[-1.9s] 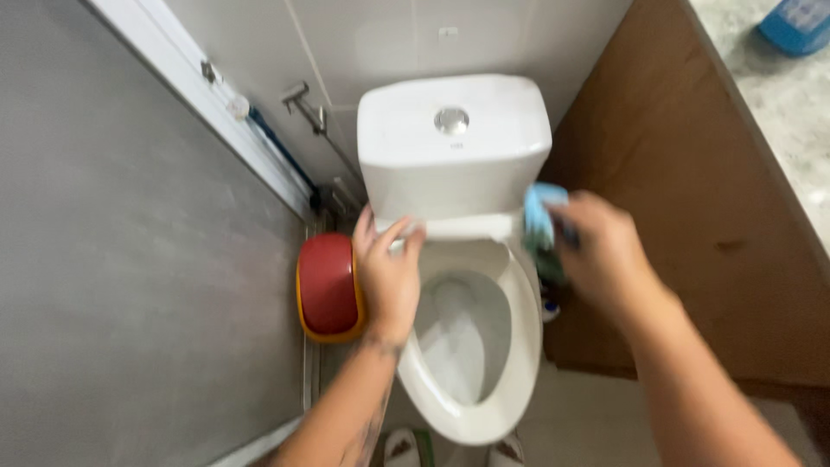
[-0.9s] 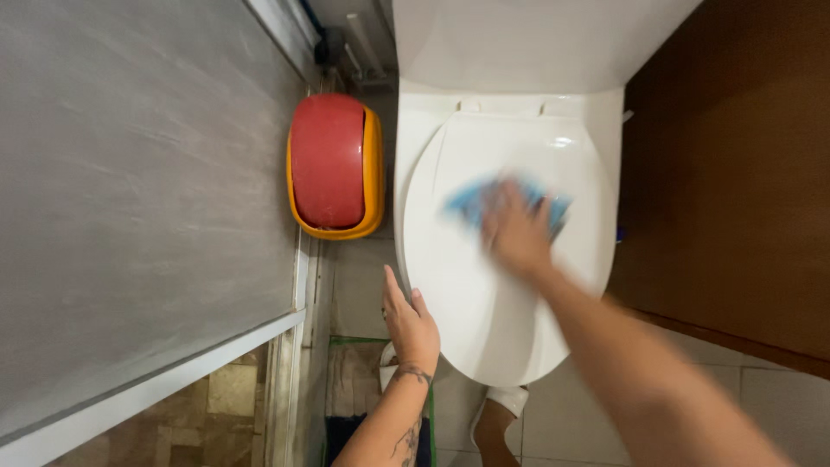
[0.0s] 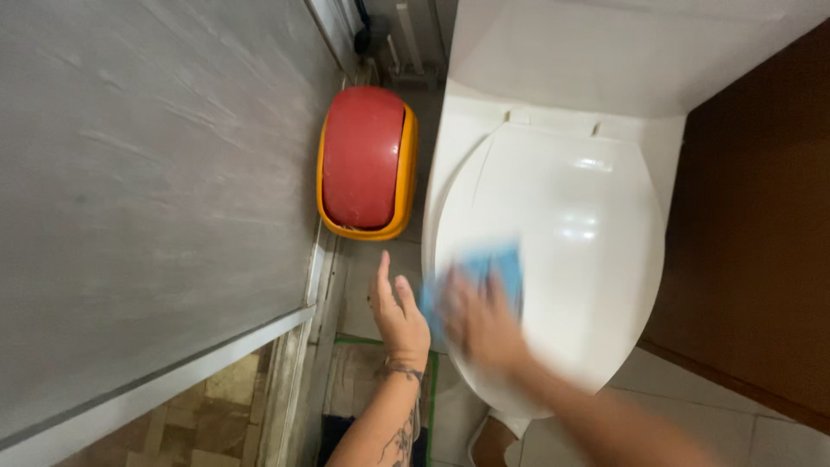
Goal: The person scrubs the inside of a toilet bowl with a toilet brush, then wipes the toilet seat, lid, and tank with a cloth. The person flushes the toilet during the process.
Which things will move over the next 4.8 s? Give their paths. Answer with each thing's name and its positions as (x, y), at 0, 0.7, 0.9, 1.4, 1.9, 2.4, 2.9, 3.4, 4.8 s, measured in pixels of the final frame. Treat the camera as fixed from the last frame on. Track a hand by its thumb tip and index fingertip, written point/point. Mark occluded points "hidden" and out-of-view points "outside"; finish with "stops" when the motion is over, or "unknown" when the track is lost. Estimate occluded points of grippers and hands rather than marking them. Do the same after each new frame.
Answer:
blue and green cleaning cloth: (477, 283) (551, 217) (532, 367) (560, 253) (587, 219) (580, 329) (554, 143) (597, 152) (422, 220)
left hand: (401, 277)/(386, 253) (483, 252)/(476, 224) (482, 256)/(476, 226) (483, 259)/(481, 232) (482, 255)/(483, 229) (479, 256)/(475, 229) (481, 253)/(475, 226) (483, 251)/(475, 226) (486, 248)/(475, 222)
right hand: (457, 332)/(439, 298) (527, 236)/(540, 198) (504, 385)/(511, 343) (530, 263)/(549, 220) (552, 230)/(573, 189) (555, 336)/(599, 303) (514, 133)/(545, 109) (581, 140)/(598, 127) (428, 212)/(421, 215)

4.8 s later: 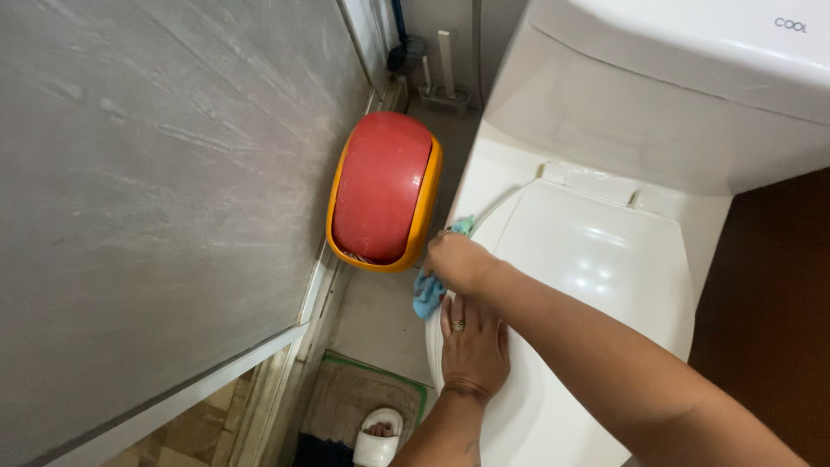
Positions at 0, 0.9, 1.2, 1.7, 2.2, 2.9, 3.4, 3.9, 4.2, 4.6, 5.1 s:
blue and green cleaning cloth: (437, 275) (590, 190) (566, 176) (623, 197) (665, 250) (657, 305) (602, 455) (667, 217) (584, 186) (555, 179) (512, 158)
right hand: (445, 268)/(437, 269) (624, 205)/(620, 204) (584, 186)/(575, 182) (649, 226)/(620, 195) (681, 257)/(676, 244) (657, 341)/(657, 330) (609, 464)/(603, 466) (632, 236)/(641, 216) (583, 190)/(590, 203) (563, 182)/(580, 193) (525, 157)/(527, 148)

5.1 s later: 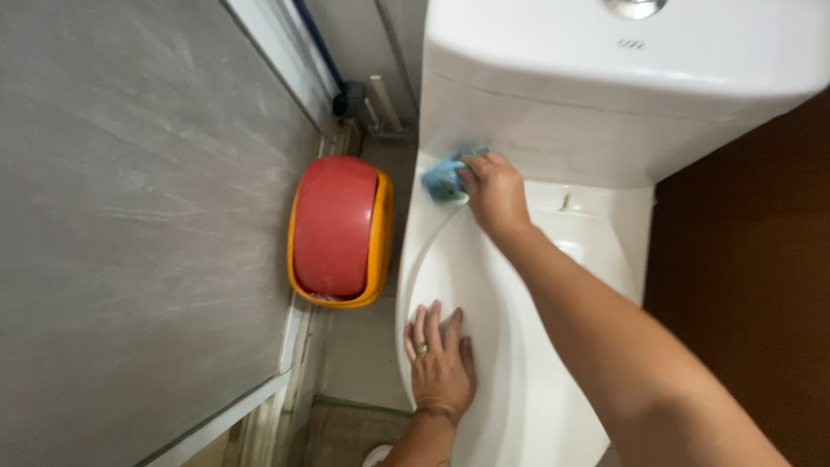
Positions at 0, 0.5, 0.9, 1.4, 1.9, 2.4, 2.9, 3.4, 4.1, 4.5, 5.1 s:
blue and green cleaning cloth: (449, 178) (631, 165) outside (744, 50) (659, 23) (660, 45) (678, 47) (763, 48) outside (471, 10) outside
left hand: (465, 340)/(457, 312) (467, 341)/(457, 312) (467, 345)/(456, 314) (468, 341)/(454, 316) (469, 345)/(455, 317) (466, 343)/(453, 321) (470, 345)/(460, 321) (472, 349)/(458, 325) (473, 354)/(457, 325) stops
right hand: (461, 175)/(462, 167) (691, 166)/(699, 152) outside (709, 28)/outside (600, 1)/outside (571, 58)/outside (604, 10)/outside outside (434, 55)/outside (402, 64)/(397, 13) outside

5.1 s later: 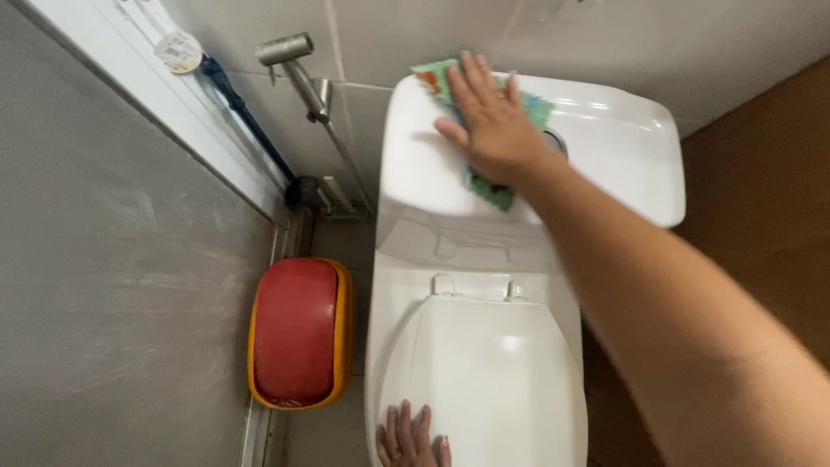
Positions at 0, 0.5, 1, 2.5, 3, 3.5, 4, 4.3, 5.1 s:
blue and green cleaning cloth: (486, 123) (600, 214) (677, 240) (416, 260) (557, 277) (464, 243) (383, 251) (425, 262) (379, 93)
left hand: (441, 441)/(423, 408) (431, 420)/(416, 404) (456, 401)/(439, 374) (467, 406)/(440, 367) (463, 392)/(449, 367) (468, 386)/(450, 361) (465, 380)/(448, 356) (465, 375)/(449, 353) (468, 365)/(452, 343)
right hand: (441, 123)/(455, 67) (563, 231)/(584, 180) (698, 184)/(649, 192) (439, 256)/(431, 245) (562, 274)/(553, 260) (450, 246)/(455, 239) (392, 269)/(380, 258) (424, 269)/(416, 265) (386, 175)/(389, 125)

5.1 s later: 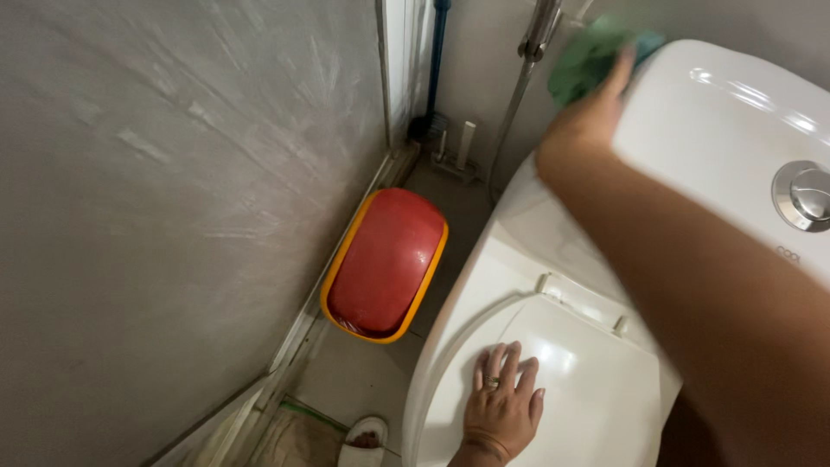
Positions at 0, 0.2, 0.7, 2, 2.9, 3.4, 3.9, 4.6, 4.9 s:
blue and green cleaning cloth: (594, 62) (518, 146) (450, 280) outside outside outside outside outside (595, 447)
left hand: (541, 392)/(531, 361) (549, 386)/(537, 356) (554, 402)/(544, 377) outside outside outside/(471, 400) outside/(461, 396) (484, 466)/(470, 399) (487, 465)/(472, 393)
right hand: (548, 156)/(579, 103) (504, 215)/(511, 182) (455, 317)/(464, 308) outside outside outside outside outside (599, 456)/(627, 435)

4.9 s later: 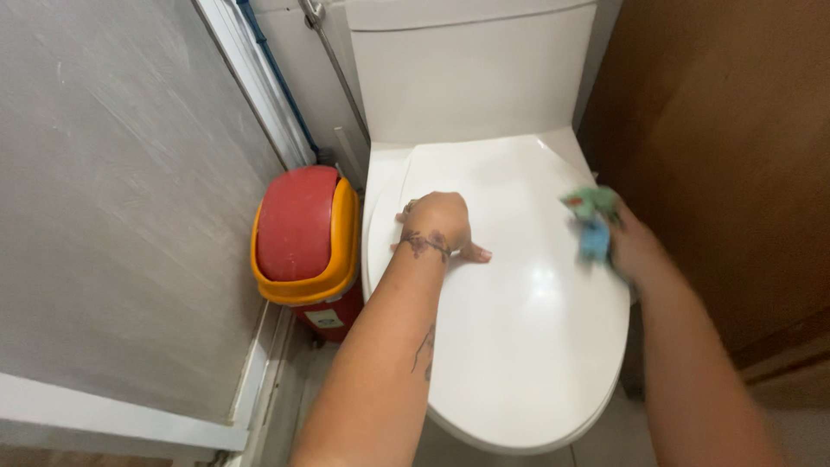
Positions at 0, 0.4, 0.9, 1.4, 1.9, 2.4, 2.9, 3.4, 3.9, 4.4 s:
blue and green cleaning cloth: (593, 223) (597, 200) (563, 162) (515, 249) (501, 194) (412, 236) (528, 381) (553, 295) (560, 356) (602, 201)
white toilet lid: (508, 283) (508, 283) (508, 283) (508, 283) (508, 283) (508, 283) (508, 283) (508, 283) (508, 283) (502, 142)
left hand: (493, 263)/(444, 229) (491, 265)/(439, 233) (482, 263)/(426, 244) (482, 265)/(442, 235) (483, 253)/(441, 209) (385, 175)/(362, 148) (463, 333)/(466, 264) outside/(530, 334) (474, 451)/(588, 405) (503, 232)/(574, 146)
right hand: (593, 216)/(606, 195) (610, 193)/(598, 219) (565, 154)/(579, 154) (491, 265)/(492, 212) (488, 206)/(491, 174) (388, 260)/(384, 222) (524, 411)/(495, 354) (541, 305)/(535, 255) (560, 453)/(518, 373) (606, 259)/(549, 193)

